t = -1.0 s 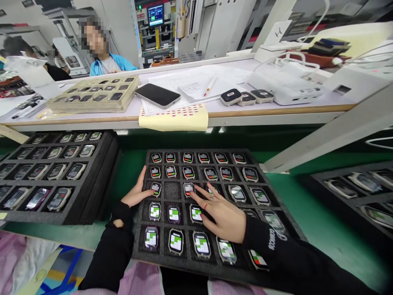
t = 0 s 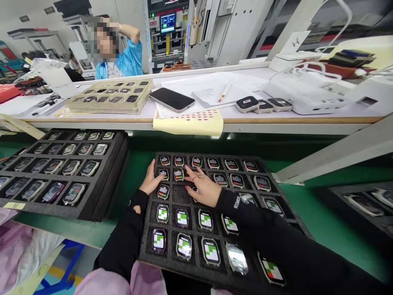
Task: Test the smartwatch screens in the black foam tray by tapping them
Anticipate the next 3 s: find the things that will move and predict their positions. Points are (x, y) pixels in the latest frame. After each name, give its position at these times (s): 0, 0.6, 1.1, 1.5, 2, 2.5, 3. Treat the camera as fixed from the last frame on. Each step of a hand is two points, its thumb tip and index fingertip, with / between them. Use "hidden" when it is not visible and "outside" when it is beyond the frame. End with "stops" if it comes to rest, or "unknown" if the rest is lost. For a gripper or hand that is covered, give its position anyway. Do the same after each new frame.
right hand: (187, 186)/(184, 162) (183, 184)/(180, 163) (190, 180)/(184, 162) (211, 183)/(203, 162) (219, 187)/(216, 165) (237, 187)/(237, 163) (249, 190)/(258, 166)

